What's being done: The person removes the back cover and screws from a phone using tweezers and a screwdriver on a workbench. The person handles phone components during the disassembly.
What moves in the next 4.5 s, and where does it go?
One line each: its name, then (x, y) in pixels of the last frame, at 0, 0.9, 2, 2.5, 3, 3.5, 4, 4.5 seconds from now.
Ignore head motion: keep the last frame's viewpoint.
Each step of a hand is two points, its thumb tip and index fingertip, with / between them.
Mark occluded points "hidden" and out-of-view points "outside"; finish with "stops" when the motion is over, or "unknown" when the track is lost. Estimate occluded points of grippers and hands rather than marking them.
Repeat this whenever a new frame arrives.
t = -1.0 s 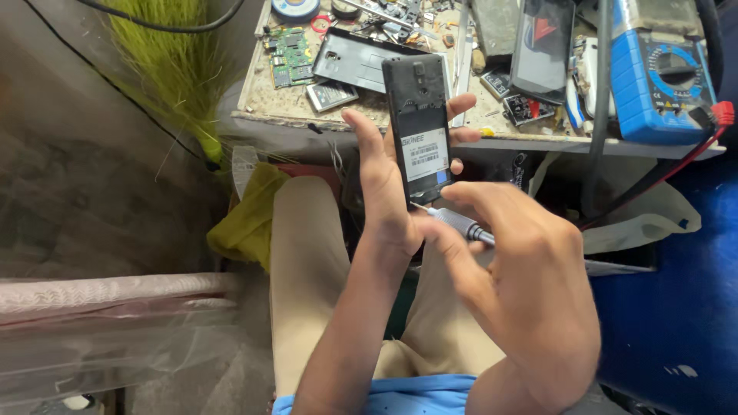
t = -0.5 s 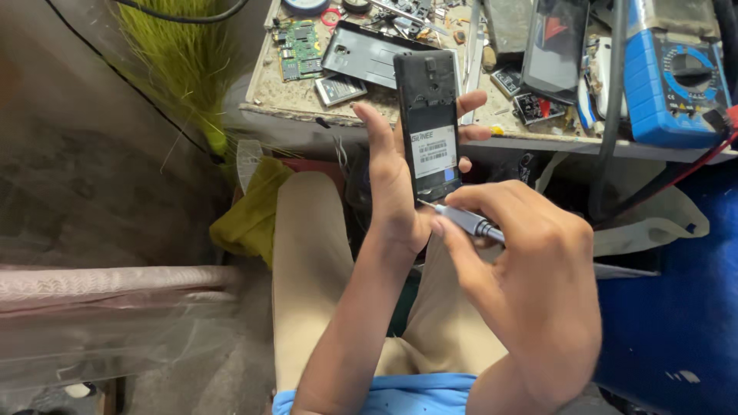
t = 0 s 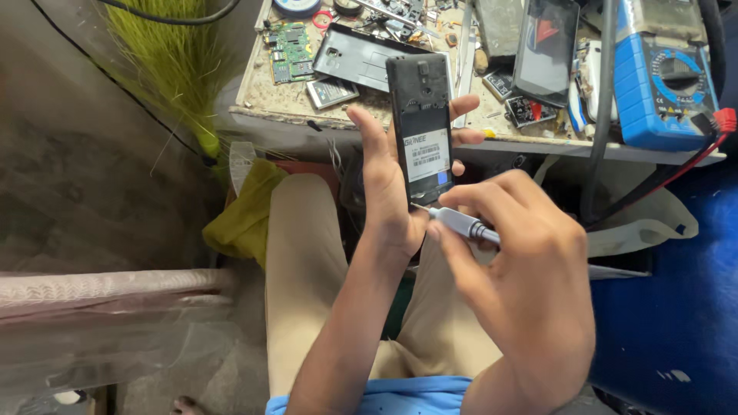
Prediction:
left hand: (346, 111)/(451, 91) (350, 110)/(449, 91) (344, 111)/(448, 92) (348, 111)/(440, 87) (345, 109)/(441, 85) (349, 107)/(441, 82) stops
right hand: (439, 223)/(448, 193) (442, 218)/(446, 198) (442, 212)/(453, 195) (444, 204)/(457, 194) (431, 228)/(447, 186) (440, 229)/(442, 194) (438, 229)/(439, 196) (441, 223)/(442, 197)

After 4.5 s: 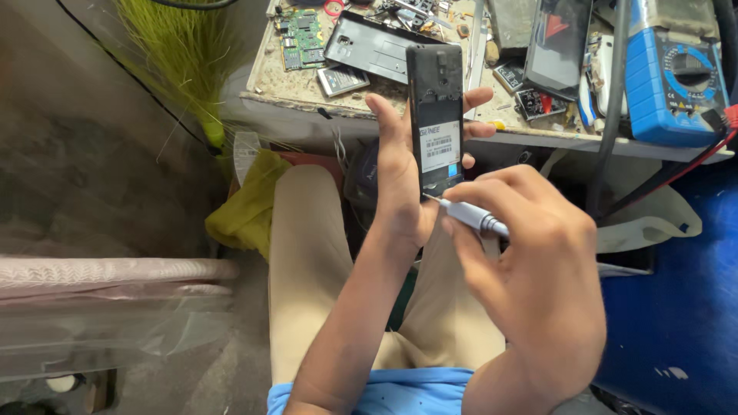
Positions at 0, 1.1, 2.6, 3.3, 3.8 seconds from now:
black phone without back cover: (436, 119) (313, 101) (373, 114) (399, 111) (405, 117)
gray precision screwdriver: (472, 216) hidden (474, 245) (513, 206) (491, 225)
left hand: (364, 96)/(455, 72) (240, 100)/(304, 42) (318, 92)/(376, 58) (346, 93)/(413, 69) (357, 102)/(423, 78)
right hand: (454, 217)/(456, 190) (462, 75)/(465, 70) (486, 210)/(471, 200) (507, 219)/(521, 198) (467, 222)/(477, 196)

